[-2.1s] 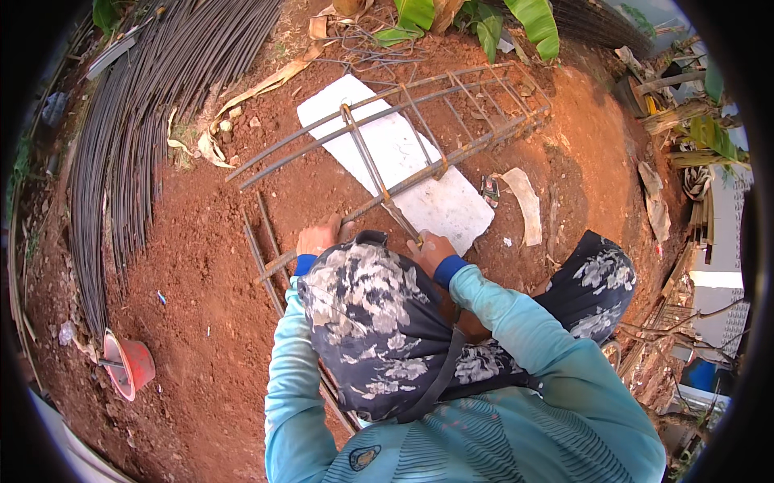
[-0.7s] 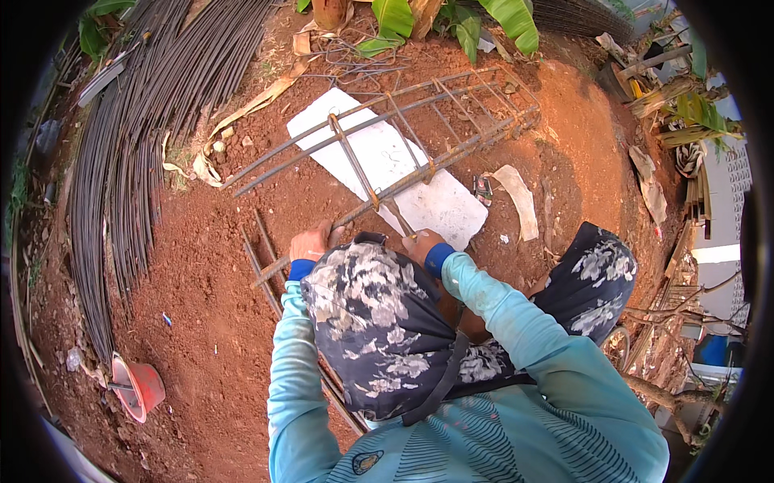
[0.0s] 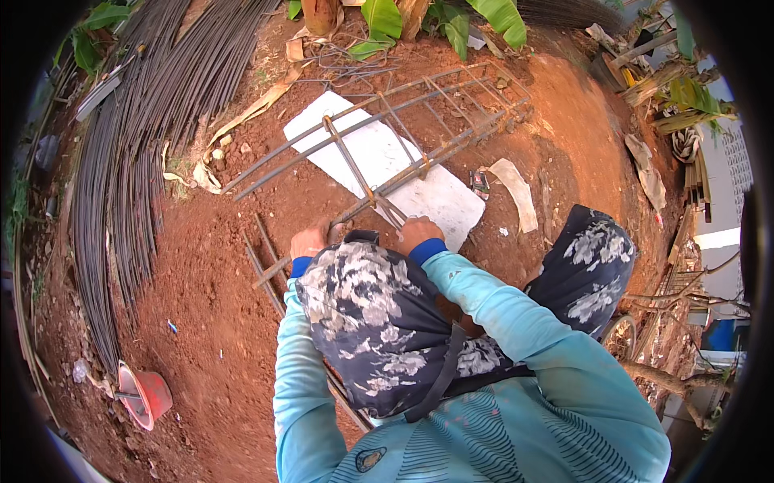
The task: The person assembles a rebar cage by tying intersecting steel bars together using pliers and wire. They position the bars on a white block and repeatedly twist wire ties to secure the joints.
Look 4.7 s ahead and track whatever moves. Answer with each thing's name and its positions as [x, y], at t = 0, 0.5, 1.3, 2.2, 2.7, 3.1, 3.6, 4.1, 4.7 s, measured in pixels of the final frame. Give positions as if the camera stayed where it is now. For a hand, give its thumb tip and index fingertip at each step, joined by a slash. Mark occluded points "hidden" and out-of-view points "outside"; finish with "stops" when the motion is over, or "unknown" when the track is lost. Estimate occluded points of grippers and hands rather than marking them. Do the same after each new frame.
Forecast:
long-handled tying pliers: [394, 216] [395, 233] [530, 182] [488, 178] [492, 171] [478, 178] [486, 163] [474, 187] [480, 188]
left hand: [340, 226]/[326, 230] [342, 233]/[329, 239] [344, 236]/[332, 240] [356, 238]/[349, 237] [361, 238]/[355, 235] [363, 238]/[356, 235] [358, 244]/[345, 242] [356, 249]/[343, 256] [359, 240]/[348, 247]
right hand: [402, 234]/[410, 231] [399, 250]/[411, 253] [533, 204]/[543, 194] [482, 174]/[493, 183] [480, 166]/[493, 174] [452, 178]/[474, 185] [489, 175]/[500, 169] [474, 196]/[484, 209] [458, 177]/[481, 187]

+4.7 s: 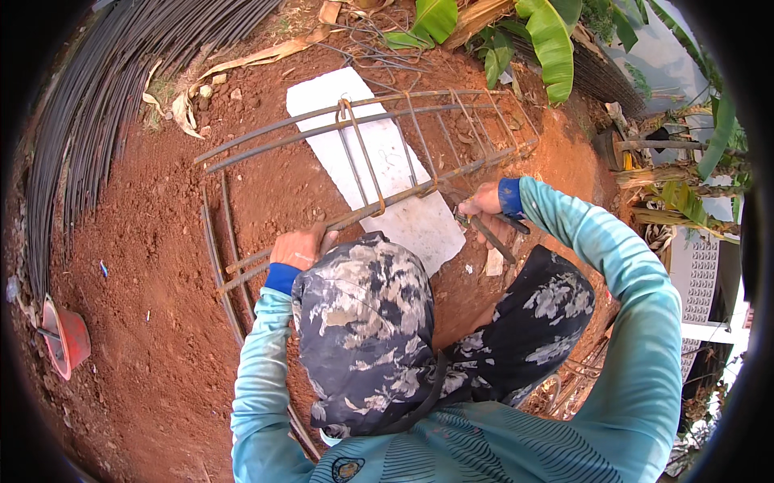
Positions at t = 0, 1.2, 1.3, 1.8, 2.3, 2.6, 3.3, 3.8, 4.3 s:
rusty rebar cage: [375, 155] [386, 153] stops
long-handled tying pliers: [474, 220] [453, 203] [451, 202] [442, 216] [435, 212] [441, 220] [443, 205] [441, 218] [430, 231]
left hand: [335, 235]/[318, 237] [324, 243]/[310, 246] [323, 240]/[310, 243] stops
right hand: [457, 203]/[474, 219] [463, 212]/[461, 200] [462, 216]/[459, 203] [440, 223]/[449, 223] [428, 223]/[425, 237] [435, 227]/[430, 236] [438, 218]/[449, 225] [437, 236]/[446, 237] [431, 241]/[440, 249]

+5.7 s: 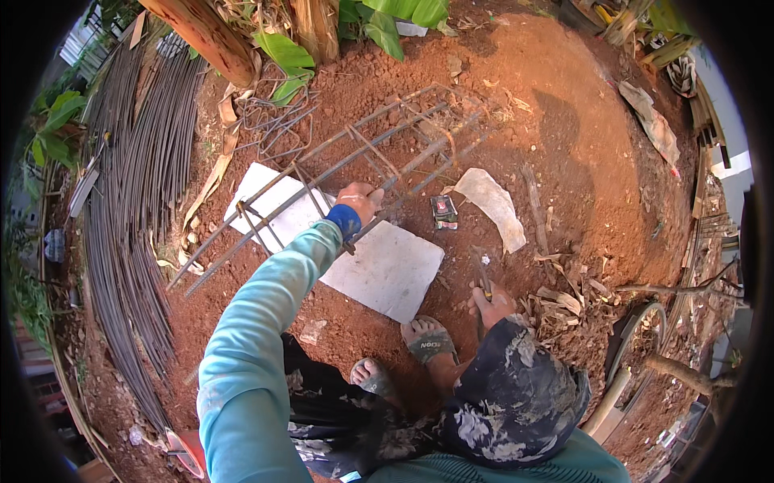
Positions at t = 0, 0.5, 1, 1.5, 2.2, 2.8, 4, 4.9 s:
rusty rebar cage: [345, 193] [341, 236] [342, 234] [313, 248] [308, 260] stops
long-handled tying pliers: [484, 281] [540, 231] [467, 206] [396, 126] [394, 286] [384, 289] [375, 295] [390, 248]
left hand: [381, 192]/[373, 199] [356, 279]/[351, 280] [304, 225]/[311, 236] [270, 272]/[272, 284] [289, 285]/[293, 294] stops
right hand: [475, 290]/[473, 287] [528, 236]/[525, 235] [456, 200]/[459, 205] [396, 143]/[409, 129] [396, 297]/[393, 305] [385, 288]/[385, 311] [372, 299]/[377, 315] [394, 261]/[405, 249]

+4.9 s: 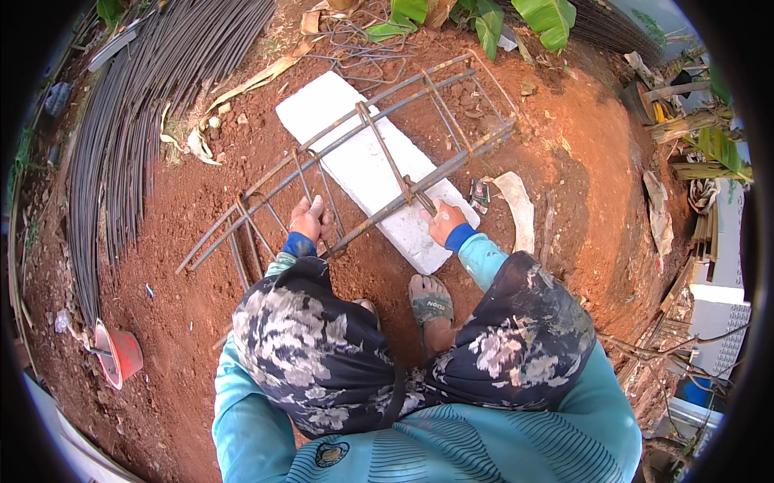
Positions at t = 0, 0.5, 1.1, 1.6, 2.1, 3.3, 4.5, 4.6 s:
rusty rebar cage: [354, 176] [355, 178] [356, 178] [358, 186] [360, 189] [367, 185] stops
long-handled tying pliers: [426, 204] [436, 221] [436, 225] [434, 245] [439, 246] [498, 233] [514, 215] [516, 214]
right hand: [426, 217]/[437, 211] [436, 236]/[444, 237] [439, 241]/[453, 238] [436, 261]/[447, 262] [447, 263]/[456, 272] [503, 234]/[492, 254] [500, 211]/[522, 229] [500, 223]/[520, 232]

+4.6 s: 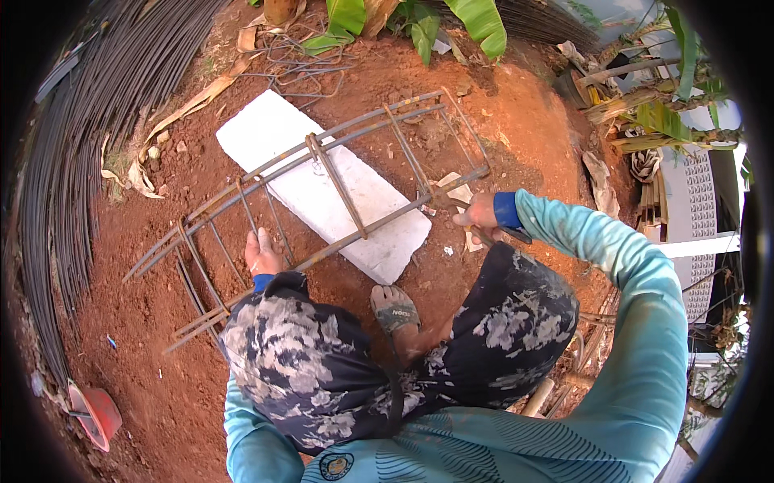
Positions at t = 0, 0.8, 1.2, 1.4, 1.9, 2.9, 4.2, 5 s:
rusty rebar cage: [317, 203] [317, 195] [329, 192] [339, 192] [327, 197] [319, 199] stops
long-handled tying pliers: [467, 210] [454, 226] [455, 220] [439, 238] [417, 214] [412, 221] [421, 233] [428, 218]
left hand: [259, 228]/[260, 228] [261, 229]/[251, 234] [288, 180]/[277, 155] [398, 172]/[402, 150] [394, 148]/[376, 150] [393, 156]/[375, 155] stops
right hand: [452, 220]/[473, 226] [456, 243]/[459, 248] [456, 231]/[464, 250] [437, 259]/[444, 266] [416, 231]/[425, 226] [410, 244]/[417, 240] [423, 250]/[410, 256] [432, 232]/[419, 245]

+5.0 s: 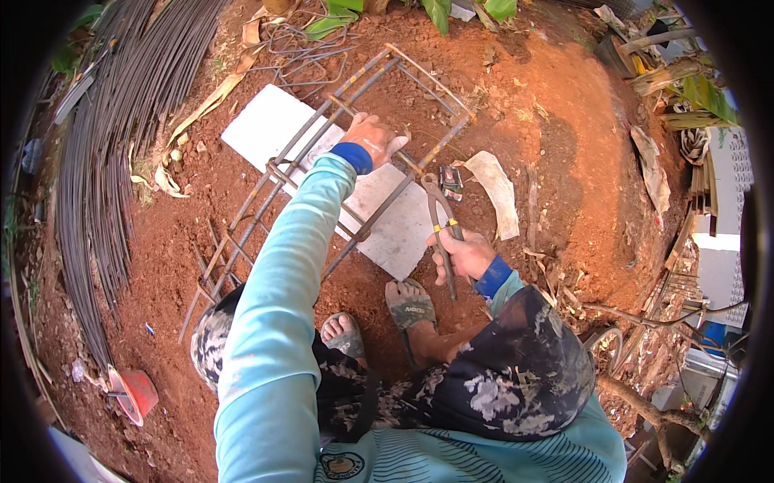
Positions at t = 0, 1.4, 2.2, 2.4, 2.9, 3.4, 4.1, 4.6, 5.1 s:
long-handled tying pliers: [441, 214] [442, 191] [435, 226] [433, 225] [432, 216] [417, 231] [494, 156] [514, 126] [512, 119]
right hand: [445, 230]/[432, 244] [449, 204]/[458, 200] [441, 243]/[424, 243] [439, 244]/[425, 243] [434, 230]/[430, 249] [425, 251]/[423, 259] [498, 169]/[497, 172] [535, 145]/[530, 131] [530, 133]/[530, 117]

